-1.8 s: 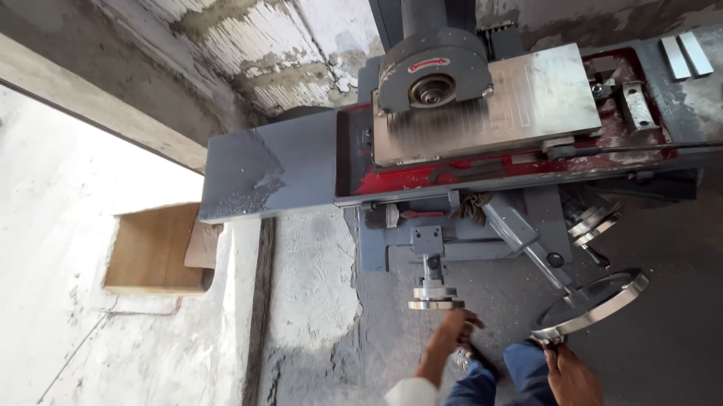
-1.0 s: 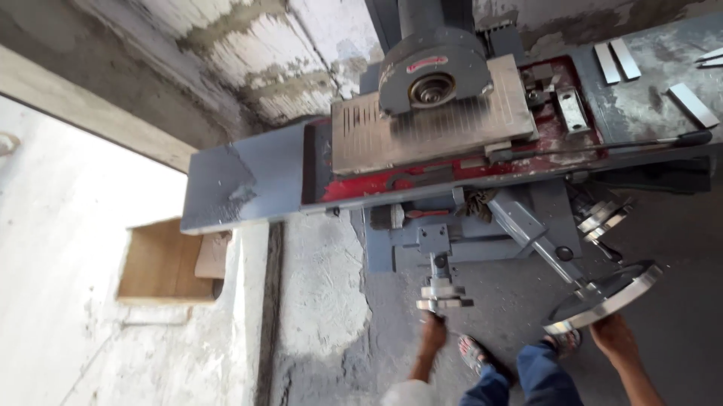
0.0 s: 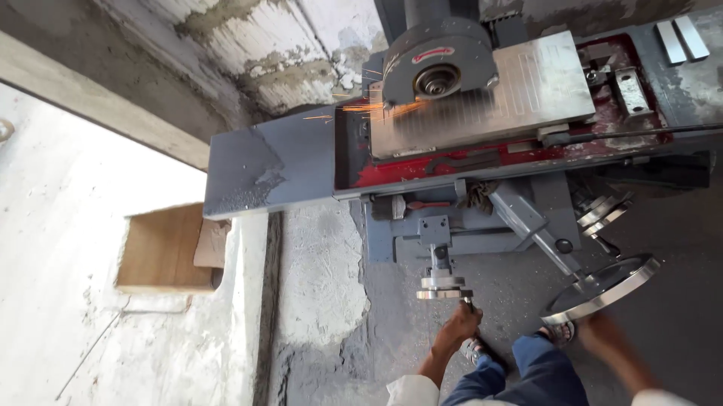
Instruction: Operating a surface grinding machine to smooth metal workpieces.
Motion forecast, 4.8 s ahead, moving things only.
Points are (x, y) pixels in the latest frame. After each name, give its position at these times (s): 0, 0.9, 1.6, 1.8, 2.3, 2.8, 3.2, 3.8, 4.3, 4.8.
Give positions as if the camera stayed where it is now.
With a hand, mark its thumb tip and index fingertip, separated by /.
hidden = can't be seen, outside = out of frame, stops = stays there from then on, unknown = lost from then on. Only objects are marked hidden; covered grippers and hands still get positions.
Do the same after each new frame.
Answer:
sliding grinder table with magnetic chuck: (481, 107) (457, 112) (474, 108) (454, 106) (440, 109) (487, 109) (460, 114) (437, 118) (484, 112) (462, 112)
left hand: (481, 310)/(477, 316) (456, 308)/(447, 299) (432, 305)/(418, 301) (442, 311)/(408, 297) (474, 305)/(441, 294) (466, 289)/(458, 299) (440, 282)/(465, 296) (401, 286)/(440, 303) (445, 319)/(417, 296) (437, 317)/(414, 301)
right hand: (583, 314)/(591, 308) (622, 330)/(623, 334) (601, 294)/(609, 291) (636, 313)/(632, 309) (564, 318)/(568, 326) (560, 332)/(567, 333) (644, 285)/(656, 300) (558, 318)/(567, 329) (567, 335)/(577, 326) (660, 302)/(673, 305)

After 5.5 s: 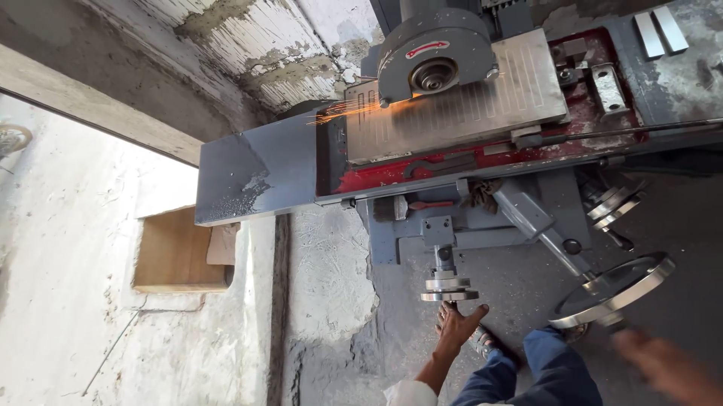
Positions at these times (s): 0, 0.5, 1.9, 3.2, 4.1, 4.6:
sliding grinder table with magnetic chuck: (456, 109) (487, 104) (492, 100) (466, 100) (447, 109) (457, 109)
left hand: (487, 310)/(445, 298) (452, 293)/(471, 301) (442, 309)/(436, 294) (489, 305)/(444, 296) (457, 281)/(469, 288) (432, 298)/(440, 302)
right hand: (621, 336)/(624, 350) (564, 337)/(578, 340) (570, 332)/(585, 334) (671, 267)/(678, 272) (569, 325)/(571, 340) (629, 320)/(631, 339)

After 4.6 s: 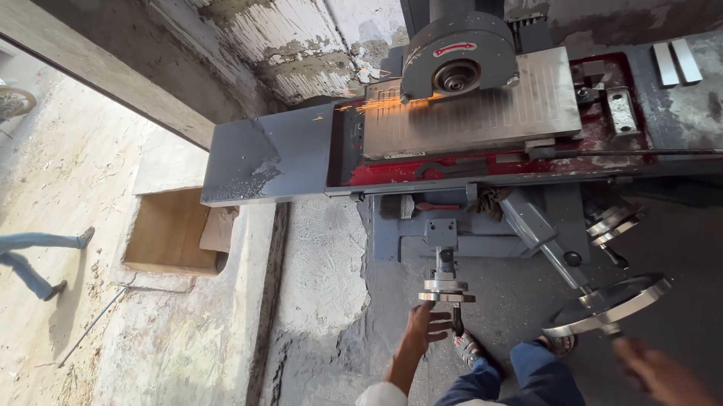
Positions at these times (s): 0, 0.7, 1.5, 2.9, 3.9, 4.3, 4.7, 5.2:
sliding grinder table with magnetic chuck: (471, 115) (496, 114) (465, 118) (453, 122) (487, 119) (457, 124) (459, 122) (501, 118)
left hand: (432, 299)/(438, 304) (440, 320)/(420, 293) (446, 315)/(438, 311) (408, 292)/(446, 306) (434, 313)/(425, 307) (482, 321)/(432, 309) (484, 294)/(466, 296) (424, 294)/(472, 309)
right hand: (623, 337)/(622, 356) (615, 316)/(620, 311) (569, 350)/(571, 367) (586, 324)/(585, 327) (632, 308)/(632, 317) (554, 361)/(554, 341) (573, 351)/(577, 350) (558, 364)/(553, 347)

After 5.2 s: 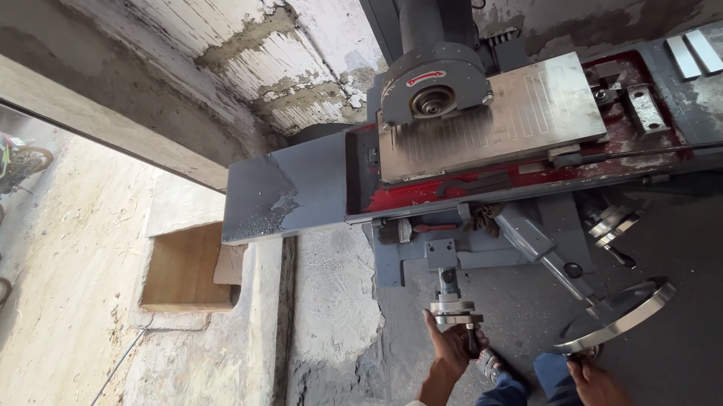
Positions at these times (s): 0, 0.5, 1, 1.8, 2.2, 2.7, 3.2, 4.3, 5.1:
large chrome-rimmed handwheel: (615, 316) (613, 307) (630, 311) (619, 320) (620, 313) (615, 310) (624, 328) (627, 322) (613, 316)
sliding grinder table with magnetic chuck: (490, 129) (458, 134) (455, 136) (488, 131) (452, 139) (455, 135) (497, 135) (451, 145) (516, 123)
left hand: (429, 311)/(479, 324) (442, 314)/(479, 324) (434, 316)/(447, 329) (449, 312)/(490, 327) (456, 312)/(489, 334) (429, 327)/(434, 334) (502, 328)/(464, 331) (428, 325)/(439, 341) (421, 319)/(440, 336)
right hand: (579, 374)/(572, 356) (657, 322)/(658, 336) (589, 351)/(596, 360) (595, 348)/(602, 347) (625, 336)/(622, 342) (601, 358)/(596, 366) (585, 372)/(594, 362) (593, 372)/(599, 356) (638, 316)/(645, 321)

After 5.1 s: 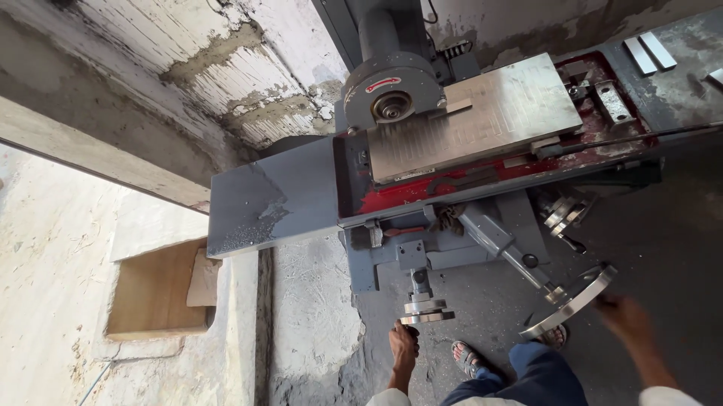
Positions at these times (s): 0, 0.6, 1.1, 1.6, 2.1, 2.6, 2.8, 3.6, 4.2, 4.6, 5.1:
large chrome-rimmed handwheel: (568, 301) (564, 285) stops
sliding grinder table with magnetic chuck: (473, 126) (506, 113) stops
long lever with black knob: (638, 138) (638, 138) (633, 137) (655, 116) (531, 166) (510, 180) stops
flat steel strip: (453, 108) (453, 108) (453, 108) (453, 108) (453, 108) (485, 98) (520, 106) (708, 45) (706, 19) stops
dark dirty rag: (450, 220) (450, 220) (450, 220) (450, 220) (450, 220) (450, 220) (445, 224) (429, 236) (601, 80) (526, 96) (440, 243)
left hand: (395, 319)/(414, 333) (457, 241)/(462, 237) (698, 122)/(693, 118) (665, 105)/(665, 119) (466, 168)/(472, 184) (477, 99)/(476, 94) (507, 109)/(508, 97) (424, 227)/(421, 233) (603, 165)/(594, 150) (495, 230)/(496, 225) (446, 238)/(443, 239)
right hand: (590, 300)/(596, 304) (715, 224)/(717, 221) outside (585, 68)/(586, 77) (471, 168)/(462, 162) (517, 98)/(502, 87) (558, 104)/(536, 94) (710, 65)/(720, 61) (586, 78)/(594, 66) (520, 104)/(508, 99) (549, 174)/(534, 179)

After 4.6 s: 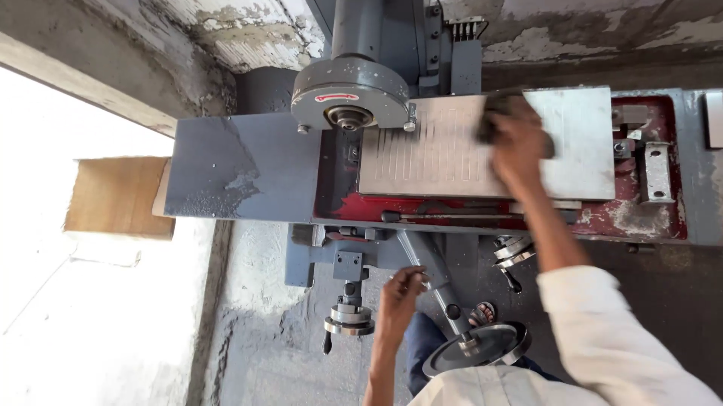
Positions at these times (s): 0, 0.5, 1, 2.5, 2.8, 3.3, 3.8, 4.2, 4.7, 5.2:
small chrome handwheel: (349, 326) (349, 326) (349, 326) (349, 326) (349, 326) (349, 326) (349, 326) (343, 308) (348, 314) (340, 311)
long lever with black knob: (474, 217) (474, 217) (474, 217) (474, 217) (474, 217) (474, 217) (463, 204) (645, 190) (609, 196) (609, 196)
flat steel strip: hidden hidden hidden (455, 128) (455, 128) (455, 129) (446, 111) stops
dark dirty rag: (508, 122) (386, 249) (380, 242) stops
left hand: (422, 275)/(428, 267) (388, 250)/(388, 247) (384, 238)/(375, 239) (401, 277)/(424, 282) (424, 311)/(441, 323) (422, 299)/(439, 309) (333, 316)/(346, 310) (340, 332)/(313, 318) (378, 307)/(342, 309) (309, 302)/(322, 322)
right hand: (496, 134)/(484, 123) (493, 235)/(480, 231) unknown

